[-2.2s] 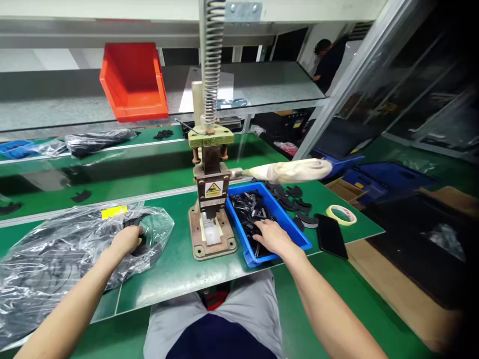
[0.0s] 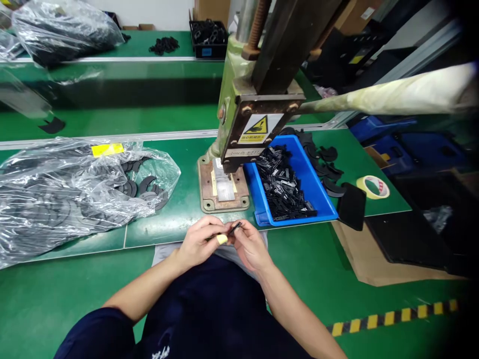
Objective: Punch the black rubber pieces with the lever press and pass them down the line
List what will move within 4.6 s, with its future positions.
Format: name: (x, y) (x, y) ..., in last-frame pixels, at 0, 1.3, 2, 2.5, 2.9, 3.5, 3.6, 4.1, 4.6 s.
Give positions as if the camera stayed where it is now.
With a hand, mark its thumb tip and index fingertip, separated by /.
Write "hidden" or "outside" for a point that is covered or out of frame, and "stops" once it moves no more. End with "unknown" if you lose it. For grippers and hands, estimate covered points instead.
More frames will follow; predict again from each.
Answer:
tape-wrapped press lever: (393, 95) (393, 95) (363, 169) (305, 179) (302, 175) stops
curved black rubber piece: (220, 234) (217, 175) (217, 178) hidden hidden hidden hidden hidden hidden
curved black rubber piece: hidden hidden hidden hidden (141, 184) (153, 180) (167, 177) (193, 198) (211, 173)
left hand: (226, 238)/(230, 231) (211, 180)/(220, 179) (209, 182)/(221, 180) (182, 180)/(188, 175) (142, 193)/(144, 187) (150, 187)/(152, 177) (164, 184)/(171, 178) (186, 207)/(197, 196) (217, 180)/(207, 172)
right hand: (235, 229)/(231, 229) (255, 234)/(250, 240) unknown

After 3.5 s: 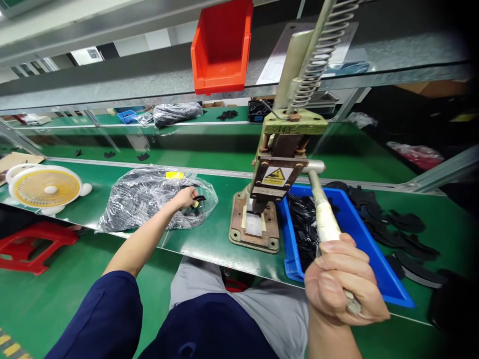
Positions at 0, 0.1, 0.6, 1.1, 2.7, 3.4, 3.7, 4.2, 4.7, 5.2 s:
tape-wrapped press lever: (328, 224) (329, 225) (330, 227) (329, 228) (323, 226) (340, 229) (345, 230) (335, 225) stops
curved black rubber piece: (198, 199) (209, 199) (224, 220) (243, 203) (246, 206) (242, 213) stops
curved black rubber piece: hidden hidden hidden hidden hidden hidden (196, 216) (194, 201) (201, 208) (198, 210)
left hand: (194, 205)/(197, 198) (205, 204)/(212, 201) (217, 227)/(228, 221) (248, 211)/(241, 203) (249, 212)/(245, 209) (198, 202)/(200, 201) (190, 221)/(193, 216) (191, 196)/(192, 190) (199, 209)/(203, 209) (196, 211)/(194, 211)
right hand: (319, 270)/(321, 281) (321, 270)/(324, 282) (324, 270)/(325, 283) (324, 270)/(324, 281) (329, 274)/(328, 286) (324, 276)/(339, 291) (325, 278)/(341, 292) (322, 273)/(330, 285) (321, 273)/(331, 286) (320, 271)/(327, 282)

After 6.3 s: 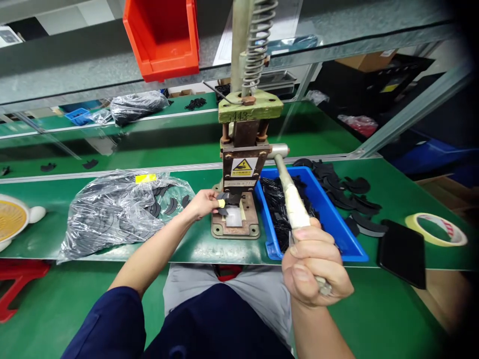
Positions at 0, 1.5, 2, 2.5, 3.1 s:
tape-wrapped press lever: (298, 211) (295, 207) (391, 142) (362, 145) (362, 145)
curved black rubber piece: (223, 211) hidden (220, 212) (209, 224) (210, 261)
right hand: (293, 260)/(296, 270) (296, 262)/(299, 273) (322, 199)/(420, 142) unknown

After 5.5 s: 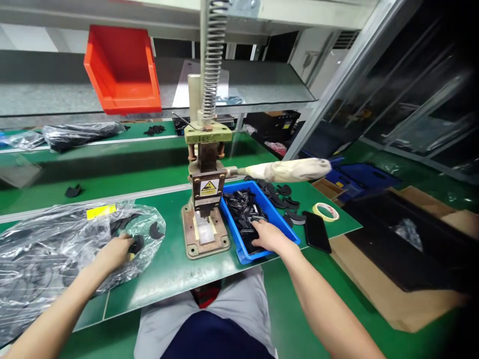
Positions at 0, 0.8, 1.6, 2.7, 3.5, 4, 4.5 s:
tape-wrapped press lever: (290, 171) (290, 171) (290, 171) (290, 171) (290, 171) (290, 171) (277, 186)
curved black rubber piece: hidden (142, 236) (169, 247) (194, 279) (193, 224) (198, 223) (199, 222)
small black strip: hidden (254, 218) (230, 250) (216, 277) hidden hidden hidden
right hand: (248, 233)/(252, 227) (252, 221)/(254, 215) (227, 255)/(222, 244) (211, 281)/(211, 278) (229, 264)/(225, 260) (273, 212)/(280, 195) unknown

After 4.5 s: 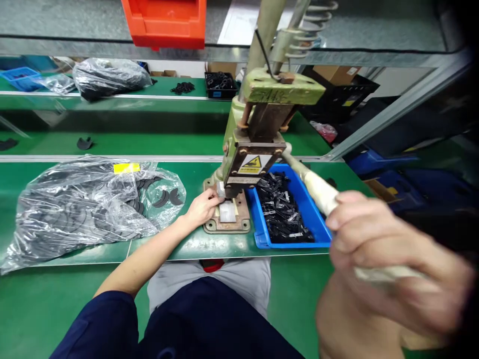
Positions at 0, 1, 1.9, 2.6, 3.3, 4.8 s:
tape-wrapped press lever: (347, 171) (298, 205) (299, 206) (300, 205) hidden (301, 207)
curved black rubber piece: (161, 199) (166, 197) (176, 195) (216, 194) (216, 194) (214, 198)
curved black rubber piece: (176, 197) (176, 197) (176, 197) (176, 197) hidden (181, 189)
left hand: (214, 202)/(223, 201) (159, 206)/(160, 202) (179, 203)/(175, 195) (223, 201)/(216, 198) (219, 202)/(215, 198) (177, 198)/(180, 190)

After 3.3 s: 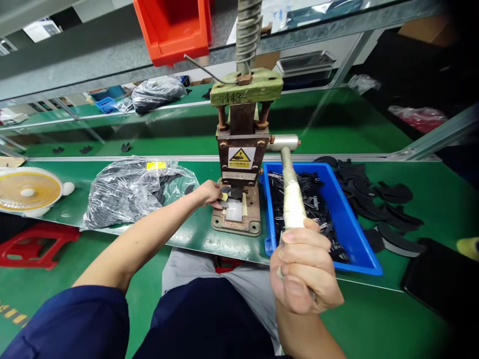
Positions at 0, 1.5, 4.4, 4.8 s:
tape-wrapped press lever: hidden (293, 207) (293, 205) (402, 108)
curved black rubber piece: (225, 190) (225, 195) (224, 203) (222, 203)
curved black rubber piece: hidden (194, 184) (226, 190) hidden
left hand: (228, 199)/(224, 195) (191, 192)/(194, 185) (228, 197)/(222, 190) (227, 196)/(220, 192)

